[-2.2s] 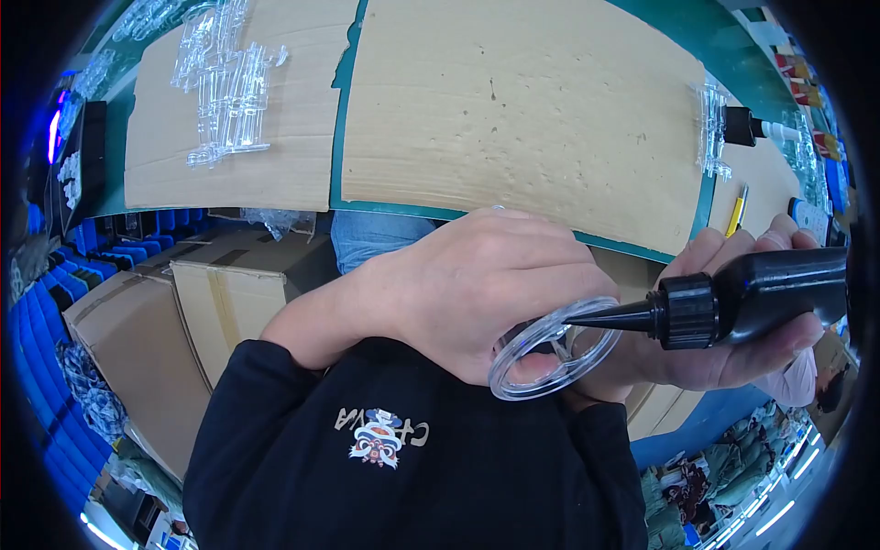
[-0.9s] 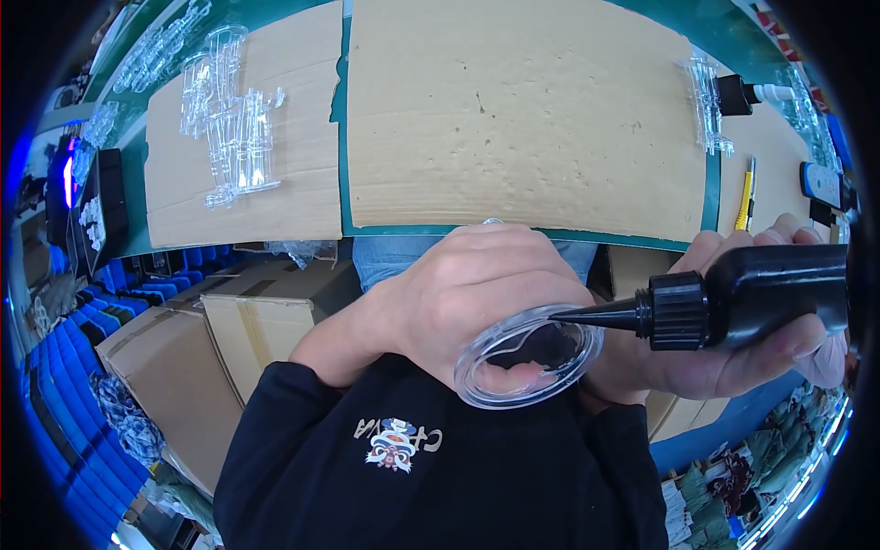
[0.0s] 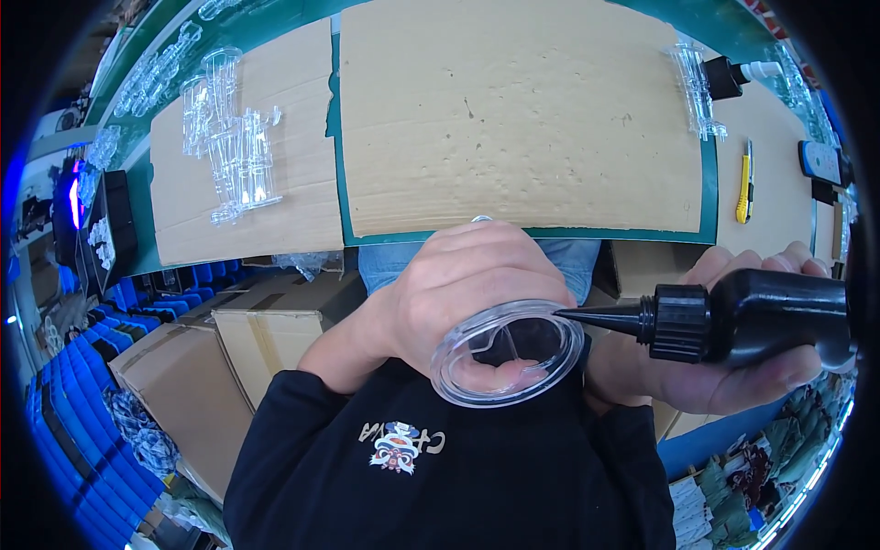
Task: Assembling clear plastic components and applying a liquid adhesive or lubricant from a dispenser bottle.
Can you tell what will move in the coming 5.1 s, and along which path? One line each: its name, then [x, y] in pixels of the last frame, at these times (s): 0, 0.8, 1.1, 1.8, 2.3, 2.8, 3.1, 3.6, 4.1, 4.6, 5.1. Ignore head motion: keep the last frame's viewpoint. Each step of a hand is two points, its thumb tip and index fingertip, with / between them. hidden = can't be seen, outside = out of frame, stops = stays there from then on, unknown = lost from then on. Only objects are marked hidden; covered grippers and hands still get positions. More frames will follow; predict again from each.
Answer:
clear plastic figurine legs with round rim: [505, 341] [506, 326] [524, 309] [549, 331] [542, 335] [532, 338] [529, 338] [522, 338] [517, 335] [530, 324] [540, 340]
black glue bottle with pointed nozzle: [743, 319] [755, 333] [772, 305] [747, 291] [746, 297] [748, 316] [750, 325] [748, 340] [747, 348] [762, 320] [743, 308]
left hand: [541, 354]/[569, 301] [533, 353]/[559, 289] [555, 343]/[571, 272] [576, 360]/[582, 294] [569, 359]/[578, 298] [562, 364]/[573, 303] [565, 360]/[571, 305] [563, 360]/[567, 304] [557, 359]/[563, 303] [566, 348]/[597, 292] [562, 350]/[594, 310]
right hand: [799, 393]/[812, 262] [811, 375]/[817, 270] [820, 345]/[813, 252] [808, 348]/[795, 232] [811, 343]/[809, 243] [800, 382]/[813, 272] [802, 398]/[823, 293] [795, 429]/[832, 324] [790, 421]/[817, 318] [802, 374]/[802, 265] [804, 369]/[802, 249]

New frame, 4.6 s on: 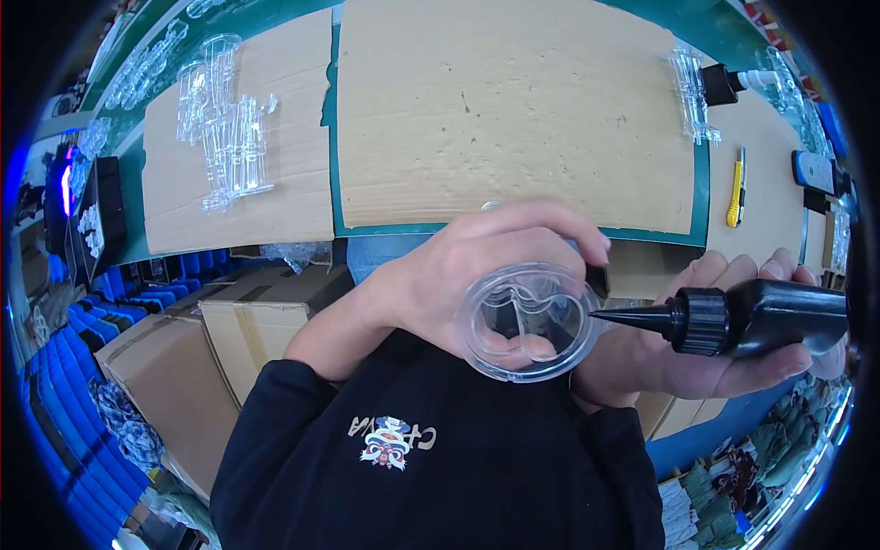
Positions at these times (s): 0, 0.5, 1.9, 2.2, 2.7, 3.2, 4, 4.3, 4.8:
clear plastic figurine legs with round rim: [525, 315] [534, 332] [523, 338] [516, 335] [535, 322] [539, 329] [533, 336] [530, 341] [528, 343]
black glue bottle with pointed nozzle: [753, 319] [735, 306] [737, 339] [739, 343] [764, 335] [736, 313] [730, 318] [734, 325] [736, 339]
left hand: [561, 340]/[593, 284] [556, 342]/[589, 302] [550, 344]/[578, 308] [545, 343]/[574, 308] [541, 354]/[580, 289] [557, 360]/[585, 295] [549, 360]/[583, 301] [548, 365]/[583, 306] [546, 365]/[575, 309]
right hand: [793, 372]/[794, 266] [796, 366]/[794, 250] [792, 417]/[816, 315] [774, 423]/[803, 322] [792, 413]/[813, 299] [792, 373]/[791, 263] [789, 388]/[798, 275] [791, 391]/[801, 287] [786, 413]/[810, 308]

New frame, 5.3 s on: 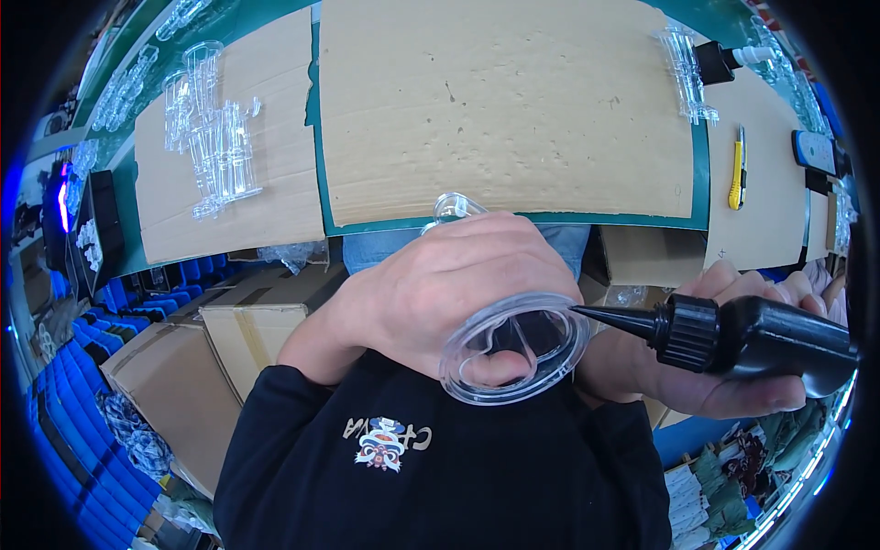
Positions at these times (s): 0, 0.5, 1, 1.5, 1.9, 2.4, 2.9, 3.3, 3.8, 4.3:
clear plastic figurine legs with round rim: [509, 335] [537, 326] [533, 330] [530, 332] [524, 332] [518, 336] [514, 334] [510, 336] [509, 324] [451, 256]
black glue bottle with pointed nozzle: [747, 338] [744, 311] [729, 307] [734, 308] [738, 315] [744, 332] [748, 340] [749, 347] [760, 346] [722, 197]
left hand: [540, 367]/[566, 305] [555, 362]/[572, 292] [551, 358]/[572, 295] [546, 361]/[570, 294] [544, 357]/[565, 298] [553, 351]/[555, 308] [551, 352]/[553, 309] [549, 353]/[553, 310] [543, 350]/[554, 292] [491, 324]/[485, 219]
right hand: [795, 414]/[821, 301] [801, 383]/[809, 256] [794, 398]/[807, 251] [800, 384]/[810, 263] [799, 383]/[811, 267] [796, 407]/[818, 299] [777, 427]/[811, 306] [777, 435]/[813, 314] [794, 401]/[819, 293] [742, 212]/[736, 188]

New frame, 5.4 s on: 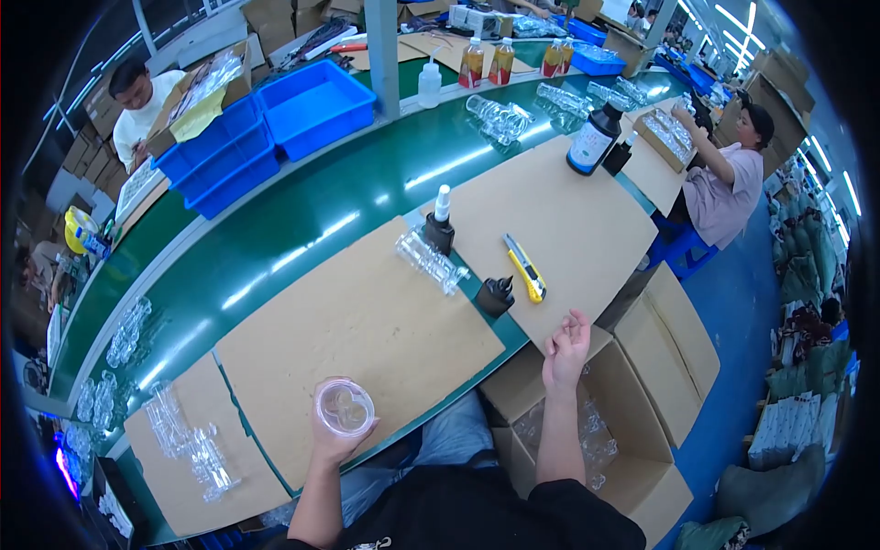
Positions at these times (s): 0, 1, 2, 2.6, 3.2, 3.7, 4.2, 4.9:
clear plastic figurine legs with round rim: [344, 408] [345, 395] [309, 435] [389, 451] [368, 446] [387, 444] [402, 448] [405, 447]
clear plastic figurine torso with arms: [499, 118] [513, 98] [351, 366] [443, 392] [477, 310] [454, 392] [431, 410] [427, 411]
left hand: [376, 421]/[346, 386] [378, 384]/[338, 359] [315, 443]/[270, 422] [364, 476]/[330, 434] [344, 466]/[310, 432] [356, 465]/[321, 433] [362, 467]/[333, 435] [363, 467]/[334, 435]
right hand: [558, 329]/[574, 308] [546, 111]/[541, 99] [357, 384]/[322, 360] [544, 366]/[491, 277] [563, 281]/[527, 237] [541, 370]/[484, 291] [505, 399]/[447, 322] [501, 405]/[443, 331]

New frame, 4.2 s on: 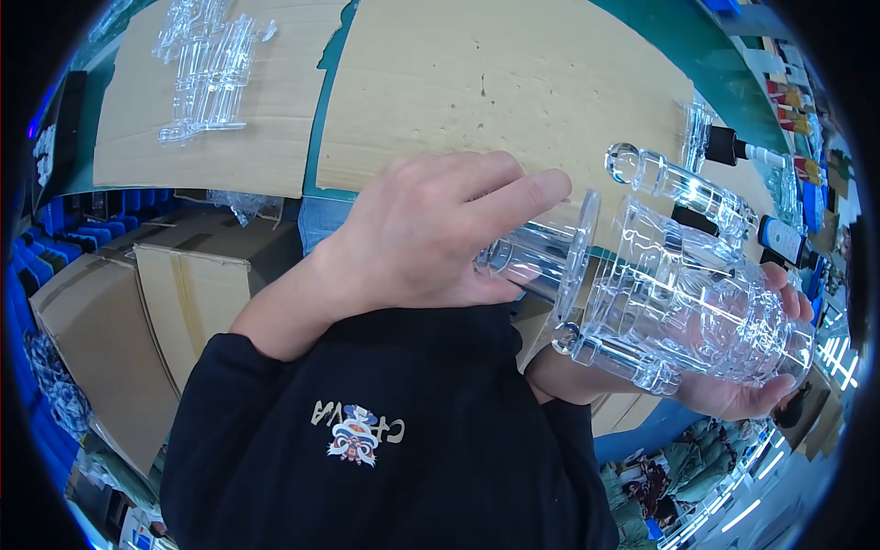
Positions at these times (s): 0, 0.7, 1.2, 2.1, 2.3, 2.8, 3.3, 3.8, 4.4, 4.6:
clear plastic figurine legs with round rim: [533, 258] [540, 261] [542, 261] [481, 278] [426, 250] [405, 249] [458, 164] outside outside outside
clear plastic figurine torso with arms: [687, 300] [680, 294] [680, 294] [627, 100] outside outside hidden hidden outside outside
left hand: [509, 252]/[556, 189] [512, 255]/[560, 192] [511, 255]/[558, 193] [512, 310]/[571, 228] [438, 267]/[556, 195] [396, 257]/[492, 161] [500, 177]/[528, 87] outside [453, 6]/outside [445, 3]/[445, 1]
right hand: [776, 395]/[807, 307] [773, 397]/[802, 306] [771, 402]/[807, 310] [815, 144]/[762, 55] unknown

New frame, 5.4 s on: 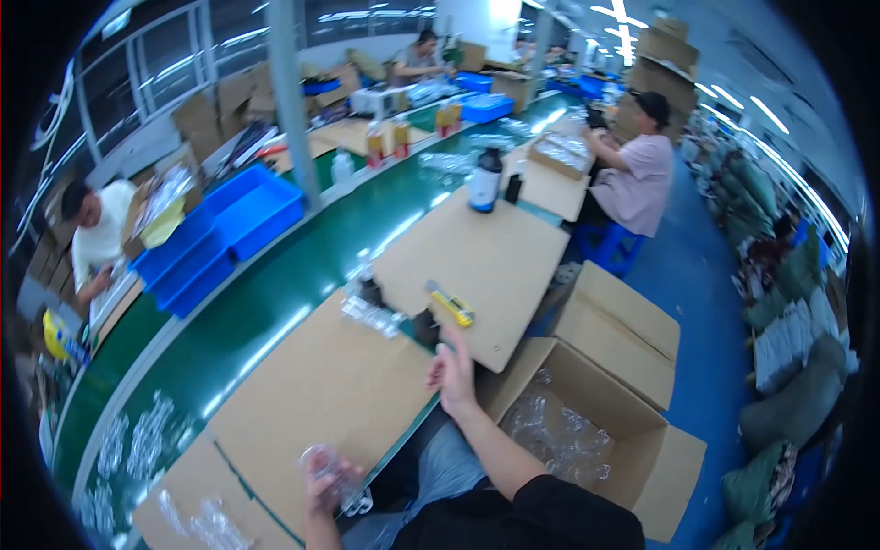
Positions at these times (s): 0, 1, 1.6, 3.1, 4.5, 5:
black glue bottle with pointed nozzle: [425, 327] [500, 416] [467, 468] [446, 481] [464, 476] [456, 484]
clear plastic figurine legs with round rim: [334, 480] [412, 520] [439, 543] [447, 546] outside outside
left hand: [329, 479]/[331, 452] [436, 529]/[423, 504] [451, 545]/[435, 527] [445, 545]/[431, 524] [441, 547]/[423, 529] [435, 546]/[418, 528]
right hand: [433, 351]/[432, 337] [509, 403]/[495, 388] [476, 454]/[445, 431] [458, 482]/[419, 452] [491, 467]/[448, 437] [486, 478]/[448, 446]

